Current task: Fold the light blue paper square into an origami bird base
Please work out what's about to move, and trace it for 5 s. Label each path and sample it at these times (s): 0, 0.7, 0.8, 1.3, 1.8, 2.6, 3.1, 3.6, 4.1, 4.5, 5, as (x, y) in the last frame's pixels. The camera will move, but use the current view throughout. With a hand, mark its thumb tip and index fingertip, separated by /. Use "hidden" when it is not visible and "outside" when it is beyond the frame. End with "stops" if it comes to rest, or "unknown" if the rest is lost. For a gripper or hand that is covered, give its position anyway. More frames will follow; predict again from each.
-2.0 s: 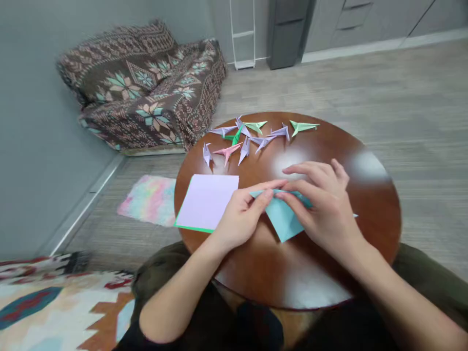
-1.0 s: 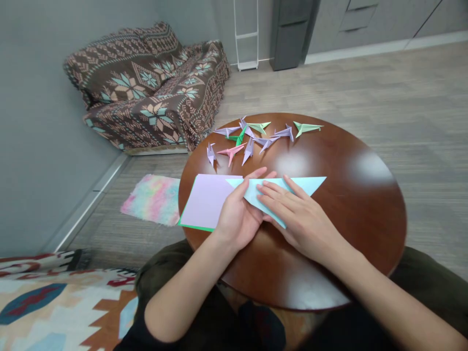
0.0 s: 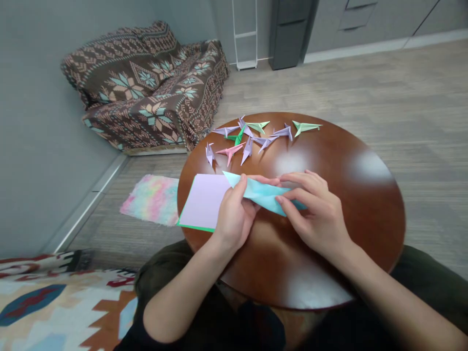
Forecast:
light blue origami paper: (268, 196) (283, 190) (280, 190) (278, 192) (287, 208) (300, 207) (301, 204) (306, 209) (294, 210) (284, 235) (280, 253)
left hand: (248, 174)/(268, 181) (246, 178)/(251, 175) (246, 178)/(254, 174) (272, 194)/(269, 180) (281, 200)/(268, 193) (280, 209)/(275, 209) (275, 203)/(262, 203) (274, 206)/(271, 205) (288, 197)/(284, 187) (284, 191)/(284, 203) (299, 207)/(302, 220)
right hand: (280, 197)/(281, 205) (265, 213)/(253, 208) (267, 211)/(257, 206) (288, 191)/(284, 196) (291, 208)/(291, 213) (292, 217)/(292, 217) (301, 208)/(306, 217) (302, 216)/(304, 219) (288, 211)/(284, 213) (300, 191)/(298, 198) (289, 197)/(296, 202)

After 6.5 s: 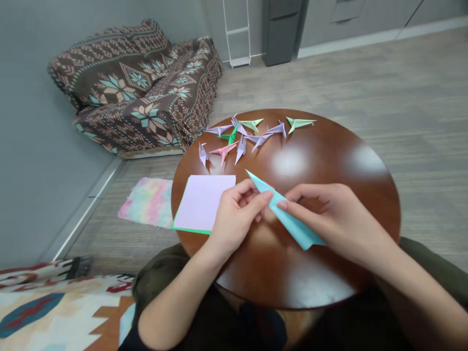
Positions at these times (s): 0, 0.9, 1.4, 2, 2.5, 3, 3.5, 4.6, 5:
light blue origami paper: (290, 216) (288, 217) (288, 217) (290, 219) (290, 219) (291, 219) (295, 226) (296, 226) (298, 223)
left hand: (275, 193)/(272, 194) (279, 197)/(272, 205) (271, 190)/(270, 199) (250, 176)/(255, 182) (274, 194)/(265, 199) (272, 196)/(267, 200) (285, 211)/(279, 198) (277, 201)/(274, 205) (267, 190)/(269, 193)

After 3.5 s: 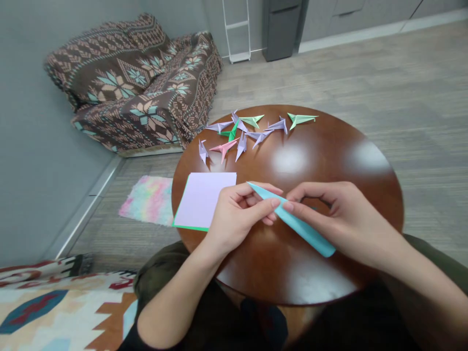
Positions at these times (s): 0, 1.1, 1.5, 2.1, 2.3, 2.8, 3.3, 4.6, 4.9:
light blue origami paper: (297, 222) (299, 223) (300, 220) (295, 217) stops
left hand: (287, 207)/(281, 194) (278, 197)/(276, 202) (269, 186)/(270, 190) (254, 174)/(259, 181) (268, 186)/(264, 190) (267, 184)/(264, 189) (278, 193)/(269, 202) (280, 195)/(270, 196) (266, 184)/(267, 192)

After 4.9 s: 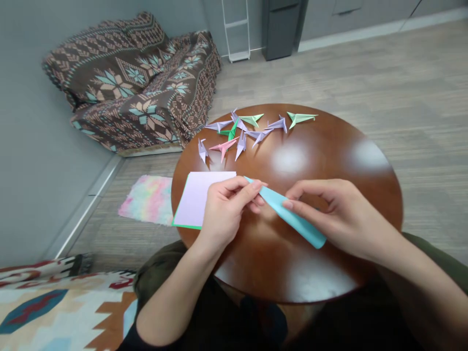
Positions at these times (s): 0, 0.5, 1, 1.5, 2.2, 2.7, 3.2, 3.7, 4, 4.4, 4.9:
light blue origami paper: (291, 214) (289, 208) (277, 206) (273, 235) (270, 240) (278, 196) (286, 206) (299, 213) (304, 217) (308, 217) (302, 213)
left hand: (265, 182)/(266, 190) (295, 205)/(282, 207) (290, 200)/(277, 204) (278, 233)/(275, 236) (276, 237)/(273, 241) (279, 193)/(273, 196) (280, 196)/(274, 199) (293, 204)/(284, 204) (275, 191)/(273, 199) (265, 184)/(267, 189) (264, 183)/(254, 186)
right hand: (284, 203)/(286, 217) (277, 199)/(283, 206) (273, 201)/(287, 208) (289, 219)/(286, 223) (290, 231)/(294, 240) (304, 175)/(304, 179) (289, 207)/(291, 215) (290, 204)/(293, 216) (289, 210)/(298, 220) (289, 210)/(301, 220) (284, 207)/(296, 215)

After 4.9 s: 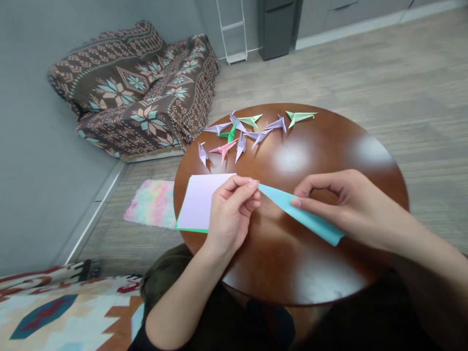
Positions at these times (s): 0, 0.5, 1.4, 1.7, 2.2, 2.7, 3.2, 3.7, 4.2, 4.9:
light blue origami paper: (303, 214) (297, 207) (277, 230) (279, 233) (279, 235) (272, 218) (288, 210) (294, 210) (296, 210) (265, 211)
left hand: (264, 184)/(254, 188) (296, 204)/(287, 202) (280, 229)/(280, 233) (281, 231)/(280, 235) (280, 231)/(279, 237) (277, 219)/(270, 219) (283, 202)/(279, 196) (278, 204)/(270, 202) (242, 177)/(240, 184) (273, 194)/(264, 191)
right hand: (285, 208)/(297, 216) (280, 197)/(290, 203) (294, 224)/(294, 232) (293, 230)/(292, 238) (288, 231)/(291, 238) (317, 198)/(327, 205) (279, 209)/(283, 217) (288, 208)/(294, 215) (285, 204)/(294, 212) (267, 194)/(274, 191)

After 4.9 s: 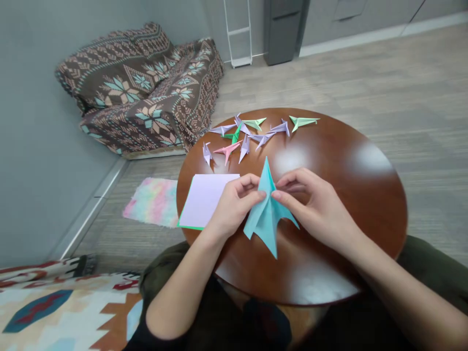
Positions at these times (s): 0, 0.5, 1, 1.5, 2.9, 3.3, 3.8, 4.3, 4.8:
light blue origami paper: (268, 211) (280, 222) (286, 237) (280, 225) (263, 200) (264, 195) (267, 196) (265, 186) (268, 185)
left hand: (276, 195)/(268, 192) (280, 198)/(267, 199) (276, 188)/(263, 197) (251, 173)/(250, 188) (264, 184)/(249, 178) (269, 194)/(252, 168) (266, 191)/(259, 181) (262, 183)/(266, 177) (281, 213)/(277, 181)
right hand: (271, 194)/(277, 192) (268, 206)/(286, 201) (264, 217)/(279, 218) (268, 210)/(283, 218) (291, 186)/(292, 185) (283, 203)/(291, 208) (289, 199)/(288, 177) (286, 196)/(283, 185) (293, 180)/(287, 185)

